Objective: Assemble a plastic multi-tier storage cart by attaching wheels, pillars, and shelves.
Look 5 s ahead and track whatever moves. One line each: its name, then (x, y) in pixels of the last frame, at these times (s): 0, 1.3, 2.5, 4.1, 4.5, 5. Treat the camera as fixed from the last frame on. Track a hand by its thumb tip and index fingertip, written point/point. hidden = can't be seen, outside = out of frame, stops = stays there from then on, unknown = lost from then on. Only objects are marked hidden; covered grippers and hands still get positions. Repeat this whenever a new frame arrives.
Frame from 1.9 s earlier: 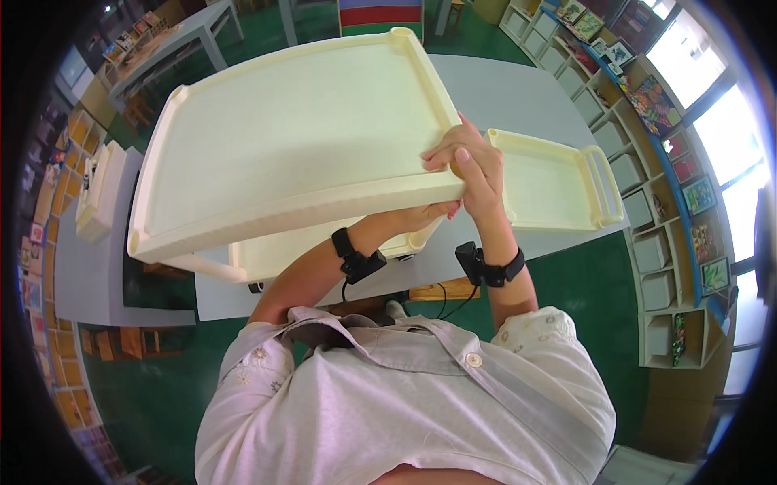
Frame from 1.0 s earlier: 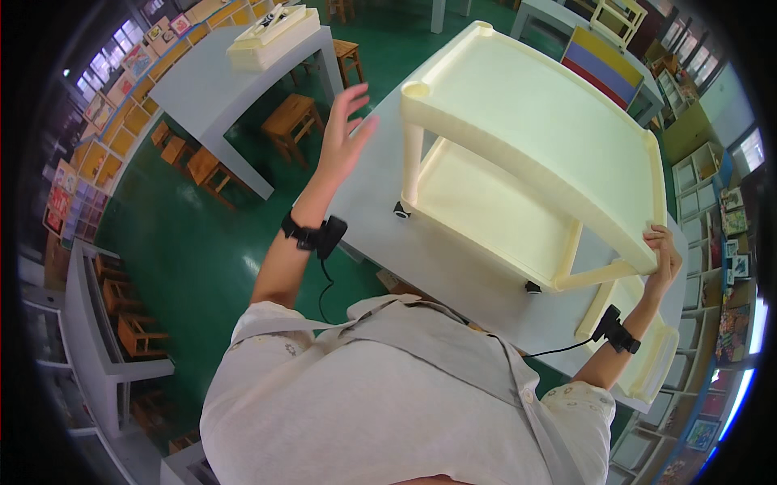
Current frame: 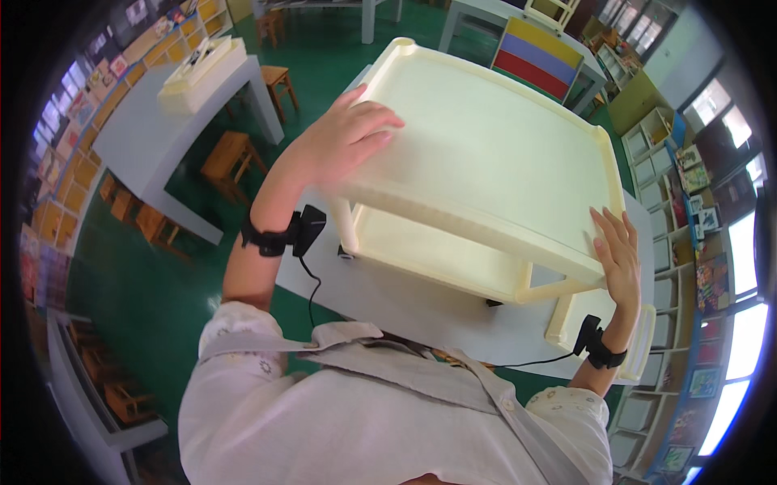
cream wheeled cart frame: (474, 176) (490, 209) (485, 188) (485, 188) (485, 188) (498, 190)
cream plastic bin: hidden (353, 118) (306, 249) stops
cream plastic pillar: hidden (385, 140) (335, 199) (695, 219) (695, 229) (700, 226)
cream plastic pillar: hidden (377, 135) (321, 197) (267, 51) (298, 46) (298, 69)
left hand: (383, 132)/(397, 124) (341, 164)/(344, 155) (328, 231)/(313, 217) (302, 76)/(286, 88) (313, 93)/(296, 101) (296, 114)/(283, 116)
right hand: (600, 239)/(601, 214) (650, 276)/(643, 264) (629, 243)/(622, 231) (689, 217)/(684, 223) (689, 226)/(688, 230) (679, 238)/(675, 239)

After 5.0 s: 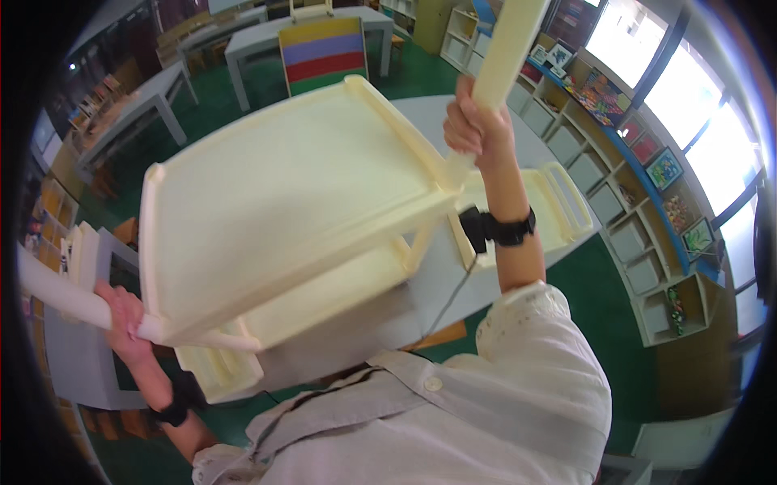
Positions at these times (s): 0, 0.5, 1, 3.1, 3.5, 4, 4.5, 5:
cream plastic pillar: (498, 73) (480, 72) (515, 78) (532, 99) stops
cream plastic pillar: (79, 303) (52, 289) (70, 295) stops
cream plastic pillar: hidden hidden (207, 336) (103, 146) (118, 129) (116, 128) (119, 120) (119, 118)
cream plastic pillar: (205, 344) (205, 344) (205, 344) (430, 8) (394, 23) (396, 26) (391, 23) (369, 20)
left hand: (118, 300)/(117, 305) (131, 274)/(135, 267) (219, 338)/(205, 340) (115, 137)/(120, 134) (138, 126)/(140, 127) (139, 133)/(137, 142) (143, 143)/(139, 154) (142, 142)/(139, 148)
right hand: (469, 108)/(472, 112) (457, 103)/(459, 122) (491, 77)/(491, 85) (415, 13)/(410, 1) (377, 34)/(373, 25) (376, 35)/(383, 34) (372, 34)/(378, 34) (358, 44)/(362, 44)

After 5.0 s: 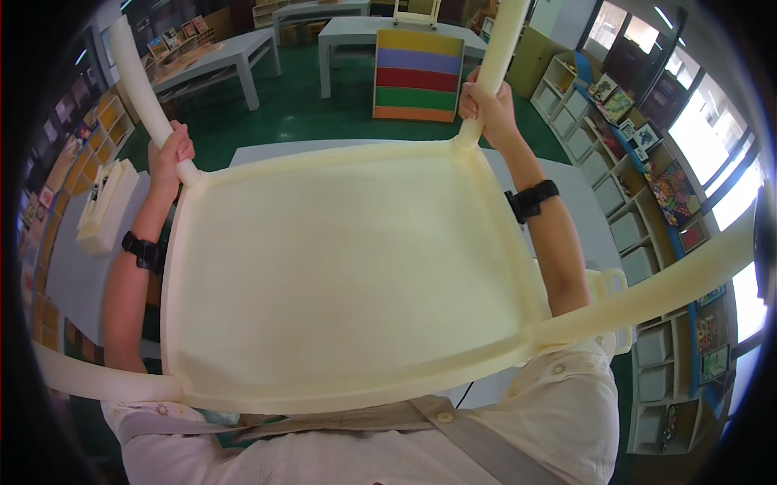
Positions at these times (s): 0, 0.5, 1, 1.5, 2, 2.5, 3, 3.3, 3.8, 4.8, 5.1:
cream top shelf with handle: (605, 303) (605, 303) (605, 303) (605, 303) (566, 365) (570, 363) (633, 396) (651, 429) outside hidden hidden
cream plastic bin: (207, 383) (207, 383) (207, 383) (206, 361) (216, 335) (217, 342) (215, 351) stops
cream plastic pillar: (148, 103) (136, 112) (139, 117) (145, 123) stops
left hand: (186, 122)/(181, 128) (181, 133)/(173, 135) (203, 125)/(202, 127) (201, 358)/(193, 341) (256, 352)/(255, 354) (253, 379)/(242, 368) (180, 409)/(168, 405) (460, 399)/(472, 400) (557, 386)/(580, 368) unknown
right hand: (467, 83)/(472, 83) (457, 85)/(467, 87) (456, 94)/(465, 106) (518, 295)/(527, 284) (502, 335)/(520, 322) (500, 332)/(513, 320) (544, 328)/(562, 319) (619, 374)/(618, 370) outside/(618, 473) unknown

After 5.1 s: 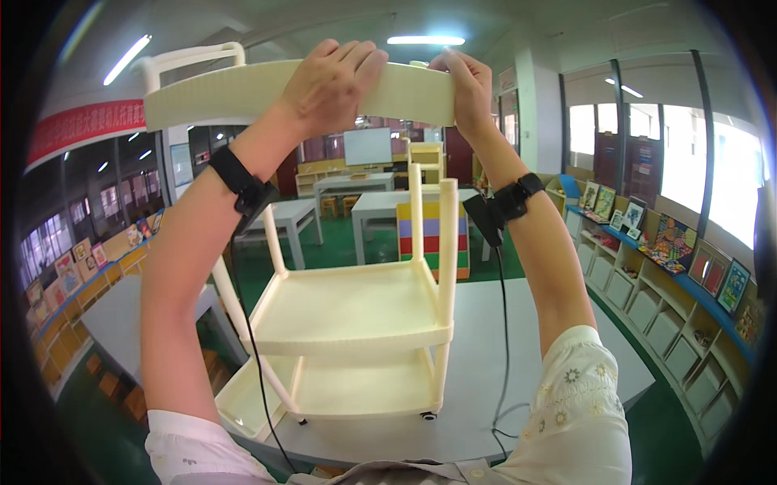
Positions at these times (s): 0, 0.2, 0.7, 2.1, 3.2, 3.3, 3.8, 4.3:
cream top shelf with handle: (303, 91) (291, 130) (337, 163) (312, 169) (309, 157) (310, 163) stops
cream plastic pillar: (231, 303) (231, 303) (231, 303) (217, 273) (213, 272) (214, 272) (211, 274) (207, 274)
left hand: (356, 80)/(380, 55) (339, 116)/(357, 90) (380, 151)/(404, 124) (204, 192)/(215, 196) (219, 202)/(215, 188) (224, 204)/(218, 190) stops
right hand: (448, 47)/(432, 69) (415, 76)/(406, 96) (455, 117)/(446, 128) (430, 135)/(438, 130) (296, 150)/(342, 142) (295, 157)/(341, 147) stops

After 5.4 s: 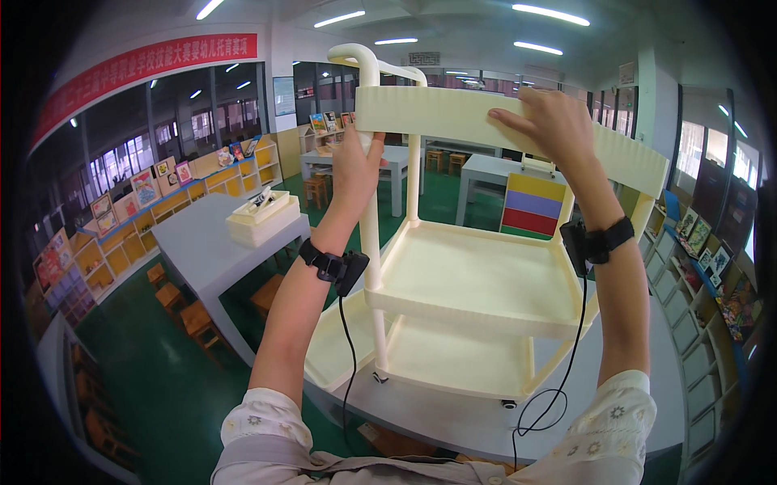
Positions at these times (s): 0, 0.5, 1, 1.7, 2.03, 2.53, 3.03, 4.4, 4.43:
cream wheeled cart frame: (474, 291) (474, 291) (474, 291) (474, 291) (474, 291) (474, 291) (474, 291) (560, 286) (564, 286)
cream top shelf with handle: (510, 124) (509, 124) (506, 126) (501, 126) (495, 128) (496, 133) (523, 136) (597, 149) (603, 151)
cream plastic pillar: (640, 218) (640, 218) (640, 218) (640, 218) (640, 218) (640, 218) (640, 218) (590, 252) (584, 249)
left hand: (381, 131)/(373, 130) (387, 129)/(370, 117) (378, 131)/(361, 112) (375, 75)/(379, 54) (368, 78)/(376, 56) (339, 83)/(339, 65) (326, 86)/(325, 77) (600, 282)/(590, 271) (594, 281)/(584, 271)
right hand: (491, 114)/(527, 110) (491, 113)/(530, 111) (489, 113)/(526, 108) (575, 122)/(603, 136) (582, 121)/(607, 138) (595, 113)/(600, 122) (642, 128)/(644, 151) (623, 116)/(619, 99) (642, 118)/(635, 99)

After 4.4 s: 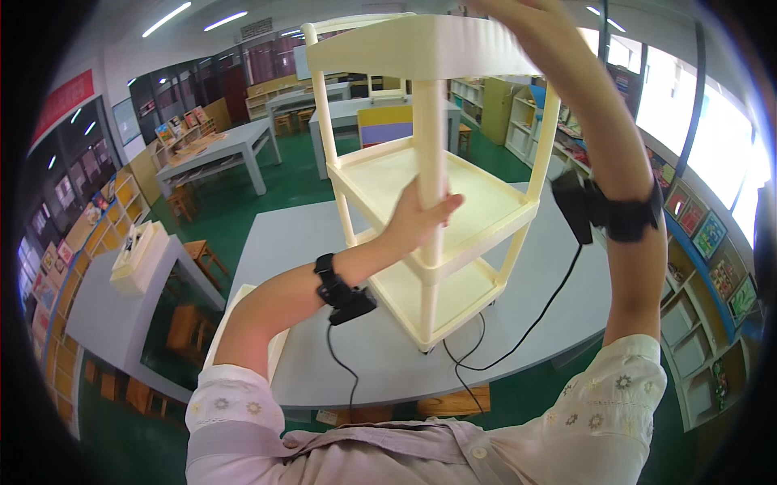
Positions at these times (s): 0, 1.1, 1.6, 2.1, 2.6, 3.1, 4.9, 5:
cream wheeled cart frame: (431, 212) (434, 218) (430, 218) (425, 220) (416, 231) (409, 236) (405, 243) (405, 243)
cream top shelf with handle: (419, 48) (433, 44) (434, 53) (430, 59) (413, 61) (390, 61) (438, 37) (438, 37)
cream plastic pillar: (430, 170) (406, 168) (335, 172) (310, 181) (273, 181) (252, 203) stops
cream plastic pillar: (325, 119) (325, 119) (325, 119) (325, 119) (325, 119) (558, 169) hidden hidden
left hand: (462, 199)/(447, 191) (319, 6)/outside (308, 3)/(343, 10) (307, 34)/(313, 25) (246, 51)/(259, 41) (202, 68)/(212, 58) (270, 377)/(259, 365) (282, 384)/(276, 378)
right hand: outside (393, 140)/(389, 151) (327, 131)/(325, 155) (300, 142)/(304, 166) (258, 160)/(273, 165) (557, 101)/(566, 108) unknown

